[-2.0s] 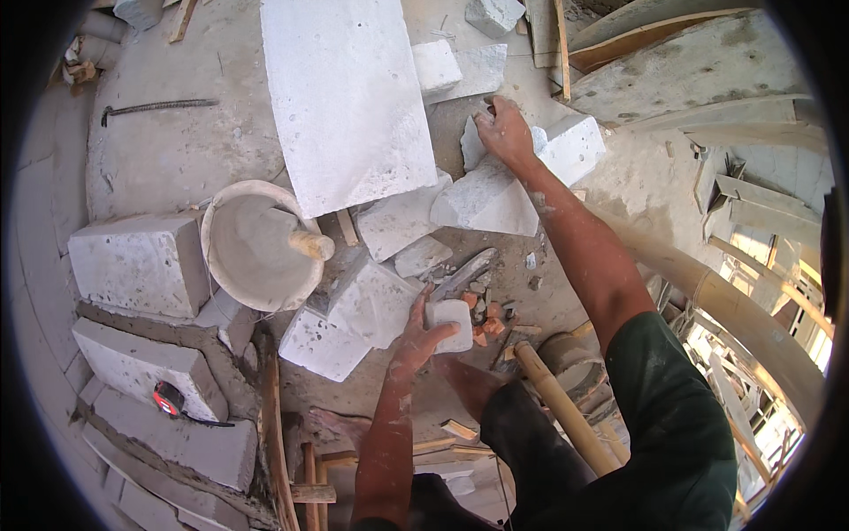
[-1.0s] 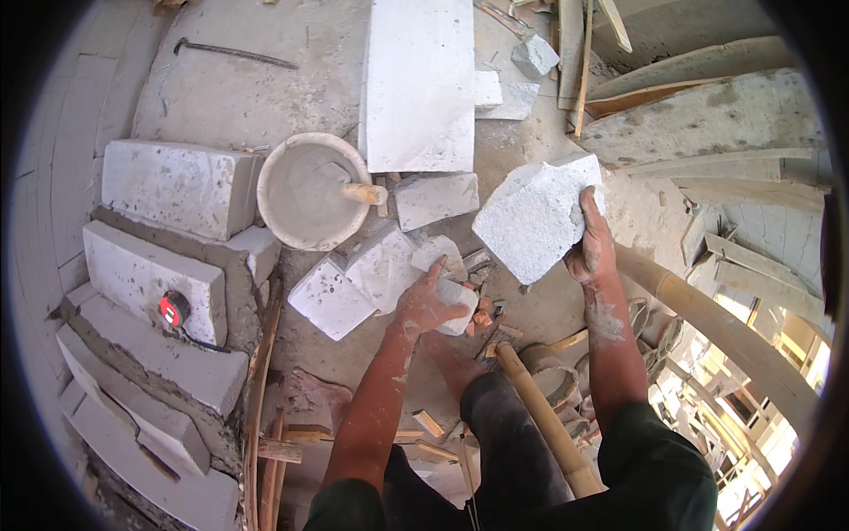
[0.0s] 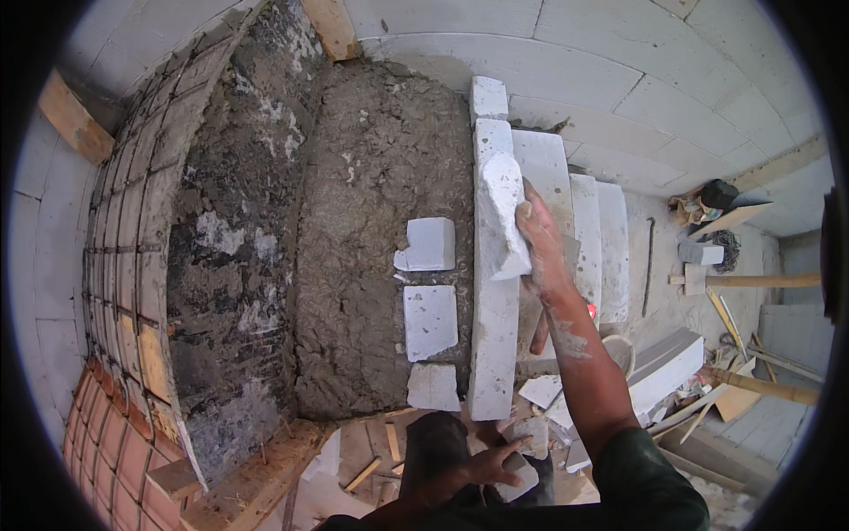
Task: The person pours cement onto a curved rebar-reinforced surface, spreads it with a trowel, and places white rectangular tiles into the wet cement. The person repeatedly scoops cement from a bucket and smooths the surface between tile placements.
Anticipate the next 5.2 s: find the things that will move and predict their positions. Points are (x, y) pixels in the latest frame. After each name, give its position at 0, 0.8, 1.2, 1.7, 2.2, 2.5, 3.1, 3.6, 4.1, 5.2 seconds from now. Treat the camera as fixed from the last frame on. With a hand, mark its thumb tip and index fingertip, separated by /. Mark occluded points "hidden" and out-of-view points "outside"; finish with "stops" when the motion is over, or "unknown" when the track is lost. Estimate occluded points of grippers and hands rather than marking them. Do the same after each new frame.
large flat white block fragment: (504, 215) (440, 165) stops
small squarish white block piece: (517, 478) (522, 470) (531, 470) (530, 467) (510, 329) (472, 305) (504, 214) (435, 86) (428, 93) (539, 118)
small rough white block chunk: (528, 435) (531, 429) (550, 430) (555, 404) (515, 239) (549, 194) (542, 167) stops
left hand: (519, 484)/(531, 438) (525, 483)/(534, 435) (541, 476)/(553, 440) (530, 483)/(551, 420) (512, 359)/(488, 263) (468, 308)/(452, 256) (463, 202)/(459, 184) (529, 270)/(498, 224) (527, 272)/(498, 224) (519, 273)/(493, 223)
right hand: (533, 205)/(519, 187) (410, 177)/(429, 142) (409, 167)/(425, 138) (498, 252)/(496, 229) (527, 228)/(531, 208) (558, 190)/(563, 180) (505, 227)/(509, 174) (423, 97)/(460, 80) (421, 105)/(447, 78) (531, 175)/(560, 165)

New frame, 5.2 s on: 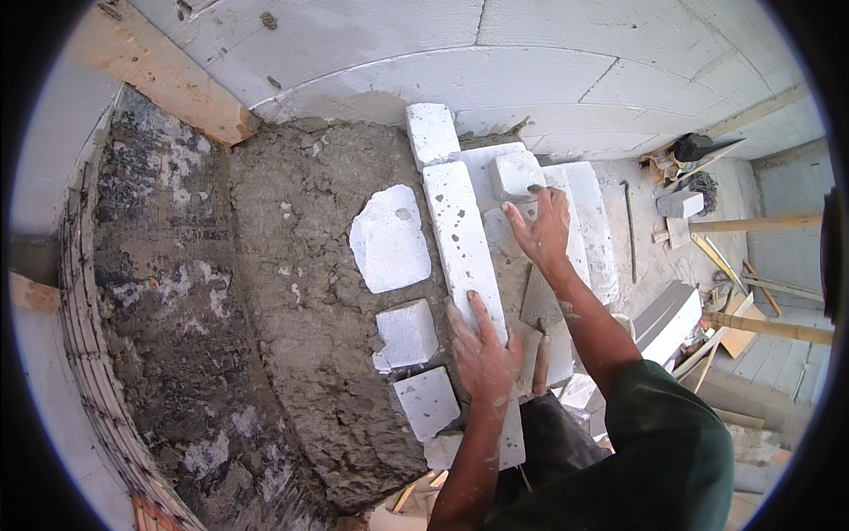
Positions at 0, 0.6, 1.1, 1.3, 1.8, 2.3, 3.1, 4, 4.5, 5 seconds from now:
small rough white block chunk: (520, 220) (547, 164) (375, 157) stops
left hand: (509, 333)/(472, 293) (516, 331)/(474, 292) (518, 329)/(478, 291) (518, 330)/(480, 291) (520, 330)/(480, 292) (520, 331)/(478, 291) (518, 329)/(477, 289) (493, 317)/(458, 283) (554, 419)/(554, 389) (507, 471)/(500, 457)
right hand: (502, 209)/(532, 186) (581, 163)/(549, 149) (397, 187)/(410, 123) (390, 184)/(391, 128) (397, 180)/(376, 133) (397, 178)/(379, 135) (393, 172)/(373, 146) (563, 468)/(563, 470) (545, 481)/(540, 483) (519, 496)/(513, 497)

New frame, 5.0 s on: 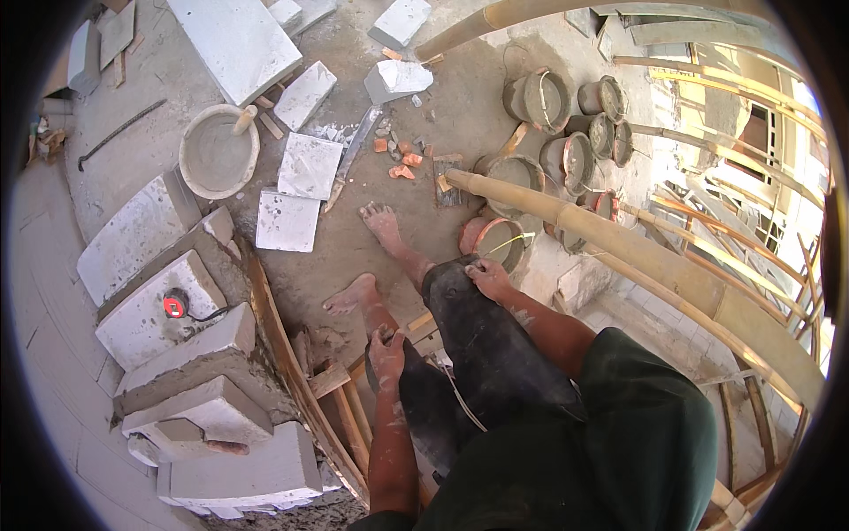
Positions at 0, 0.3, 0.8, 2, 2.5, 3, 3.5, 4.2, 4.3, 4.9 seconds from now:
orange cement bucket with yellow handle: (492, 244) (496, 244) (485, 253) outside outside outside outside outside outside outside
left hand: (402, 330)/(386, 324) (406, 306)/(396, 302) (373, 318)/(355, 312) unknown
right hand: (472, 269)/(475, 271) (519, 232)/(514, 240) (537, 275)/(526, 285) unknown

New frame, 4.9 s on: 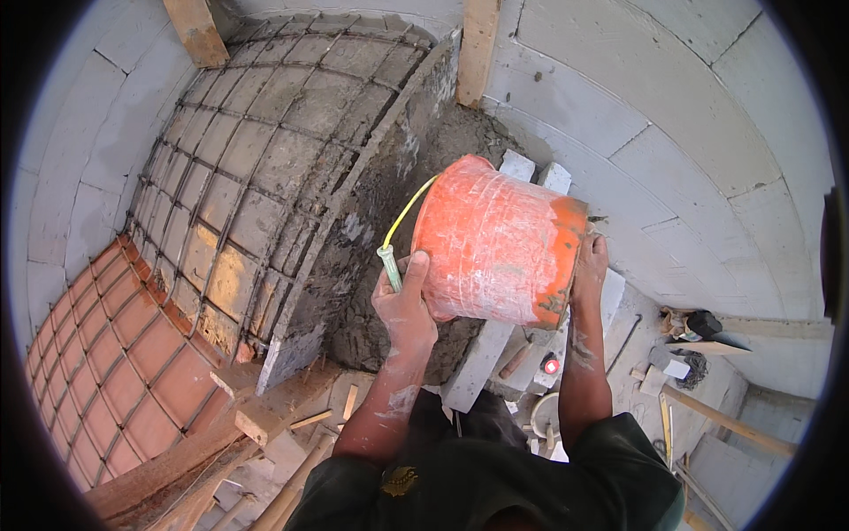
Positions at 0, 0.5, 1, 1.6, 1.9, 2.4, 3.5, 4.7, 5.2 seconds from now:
orange cement bucket with yellow handle: (499, 244) (521, 313) (494, 366) (425, 420) (433, 415) (442, 423) (457, 435) (372, 438) (375, 440)
trowel with wooden handle: (523, 352) hidden hidden (542, 323) (537, 334) (464, 387) (469, 419) (464, 361) (524, 202)
left hand: (419, 256)/(415, 255) (484, 379)/(468, 363) (424, 400)/(417, 367) (365, 443)/(354, 405) (380, 432)/(366, 397) (399, 431)/(387, 391) (448, 455)/(453, 423) (349, 474)/(328, 462) (350, 483)/(328, 471)
right hand: (578, 221)/(568, 237) (575, 308)/(547, 305) (538, 365)/(515, 355) (517, 343)/(517, 343) (548, 382)/(554, 363) (515, 382)/(505, 356) (476, 427)/(489, 428) (496, 371)/(506, 355) (527, 218)/(539, 222)

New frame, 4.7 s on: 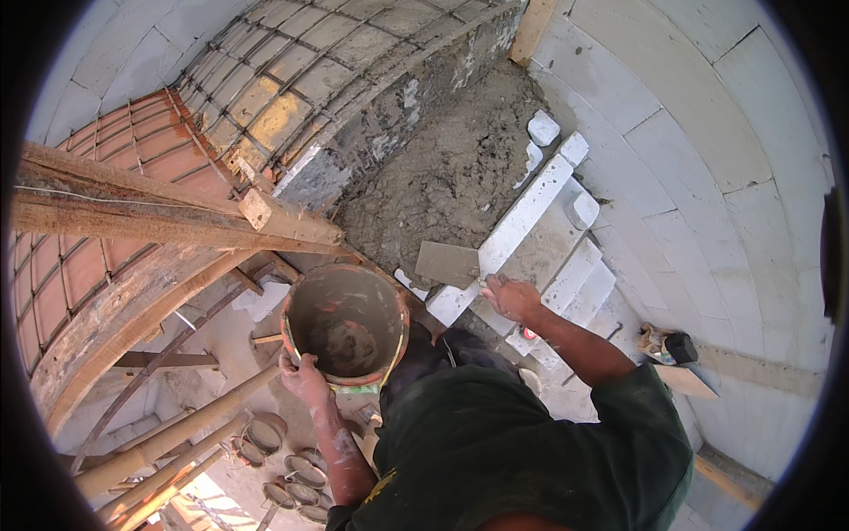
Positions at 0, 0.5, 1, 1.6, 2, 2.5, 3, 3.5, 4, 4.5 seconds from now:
orange cement bucket with yellow handle: (345, 325) (347, 328) (348, 322) (349, 333) (360, 324) (358, 335) (338, 333) (298, 352) (287, 359) (300, 368)
trowel with wooden handle: (458, 268) (544, 148) (497, 239) (503, 177) (437, 262) (461, 270) (362, 304) (295, 370) (289, 379) (297, 354)
left hand: (309, 359)/(291, 342) (307, 369)/(287, 351) (309, 355)/(292, 336) (309, 362)/(293, 345) (319, 354)/(303, 334) (322, 367)/(303, 346) (299, 370)/(280, 341) (265, 385)/(247, 353) (254, 388)/(236, 352) (264, 394)/(245, 359)
right hand: (485, 289)/(497, 280) (543, 163)/(552, 174) (518, 250)/(530, 249) (506, 194)/(512, 217) (457, 270)/(469, 271) (486, 277)/(497, 276) (413, 331)/(412, 309) (329, 383)/(325, 369) (329, 399)/(327, 386) (341, 390)/(339, 376)

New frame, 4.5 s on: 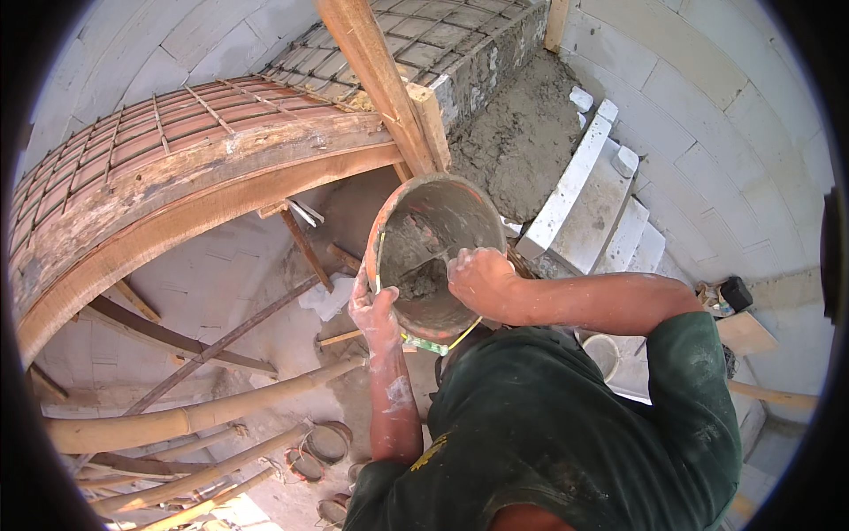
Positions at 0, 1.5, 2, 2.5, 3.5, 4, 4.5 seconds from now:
orange cement bucket with yellow handle: (434, 255) (456, 232) (450, 258) (439, 316) (419, 311) (412, 296) (424, 300)
trowel with wooden handle: (427, 247) (478, 275) (455, 255) (502, 290) (512, 226) (528, 223) (529, 224)
left hand: (390, 289)/(369, 256) (442, 289)/(445, 253) (416, 299)/(390, 279) (410, 342)/(394, 331) (383, 334)/(367, 318) (373, 318)/(358, 302) (383, 320)/(370, 303)
right hand: (472, 282)/(470, 267) (479, 291)/(488, 301) (501, 296)/(495, 285) (558, 288)/(549, 296) (516, 250)/(514, 256) (526, 244)/(519, 250) (530, 243)/(520, 248)

